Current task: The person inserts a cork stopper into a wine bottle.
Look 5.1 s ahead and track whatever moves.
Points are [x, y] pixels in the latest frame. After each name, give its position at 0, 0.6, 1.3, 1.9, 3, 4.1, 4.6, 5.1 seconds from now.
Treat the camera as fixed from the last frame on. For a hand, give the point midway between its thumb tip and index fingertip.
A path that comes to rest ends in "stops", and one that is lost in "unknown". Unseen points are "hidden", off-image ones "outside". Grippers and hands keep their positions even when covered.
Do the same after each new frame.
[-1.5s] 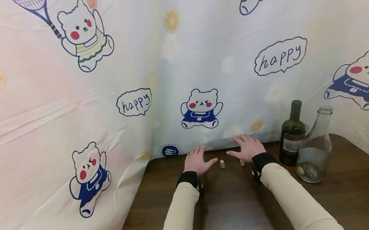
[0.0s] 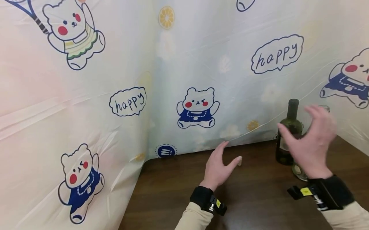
clear glass bottle: [303, 165] [307, 150] [274, 152] [234, 168] [227, 188] stops
cork stopper: [239, 162] [239, 162] [239, 162] [239, 162] [239, 162] [238, 150] [226, 129] [222, 137]
left hand: [229, 149] [262, 161] [263, 160] [235, 164] [231, 186] stops
right hand: [287, 117] [306, 131] [268, 137] [223, 155] [234, 145] [232, 150] [219, 130] [213, 138]

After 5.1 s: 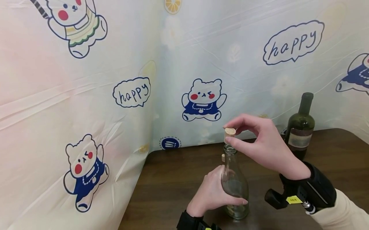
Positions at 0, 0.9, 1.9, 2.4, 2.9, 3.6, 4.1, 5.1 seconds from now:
cork stopper: [230, 133] [230, 139] [230, 143] stops
right hand: [221, 134] [222, 140] [218, 146] [219, 149] [219, 149] [220, 149] [226, 171] [230, 189]

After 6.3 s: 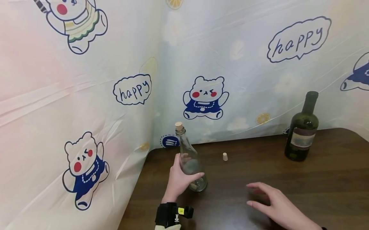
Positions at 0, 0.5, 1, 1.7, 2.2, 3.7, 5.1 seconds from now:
clear glass bottle: [191, 163] [181, 154] [179, 150] [175, 145] [172, 143] stops
dark green wine bottle: [302, 129] [302, 129] [302, 129] [301, 130] [300, 130] [256, 139] [252, 177]
cork stopper: [179, 127] [169, 121] [166, 117] [162, 114] [159, 112] stops
left hand: [190, 163] [177, 158] [174, 153] [169, 150] [164, 149] [245, 148] [250, 176]
right hand: [242, 193] [288, 141] [301, 113] [297, 117] [296, 119] [250, 126] [243, 157]

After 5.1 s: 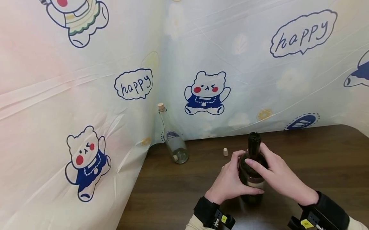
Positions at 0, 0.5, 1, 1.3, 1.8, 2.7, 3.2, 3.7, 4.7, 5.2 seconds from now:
cork stopper: [225, 152] [225, 152] [225, 152] [227, 153] [229, 145] [236, 119] [255, 129] [256, 132] stops
left hand: [250, 172] [233, 173] [224, 151] [224, 152] [217, 145] [235, 119] [255, 130] [256, 131] [257, 136] [257, 135]

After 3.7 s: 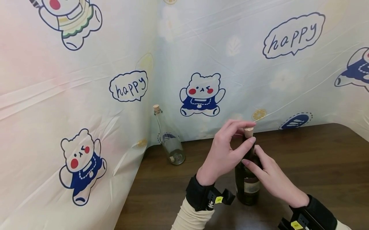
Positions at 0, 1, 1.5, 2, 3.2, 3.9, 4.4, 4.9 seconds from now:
dark green wine bottle: [248, 173] [248, 172] [247, 172] [248, 172] [249, 172] [249, 170] [248, 170] [216, 158]
cork stopper: [248, 132] [250, 133] [250, 133] [250, 134] [249, 132] [249, 132] [248, 132] [208, 122]
left hand: [249, 132] [250, 136] [251, 135] [251, 135] [254, 142] [250, 168] [246, 171] [214, 158]
right hand: [240, 155] [242, 148] [243, 148] [242, 149] [243, 149] [241, 178] [240, 179] [237, 184]

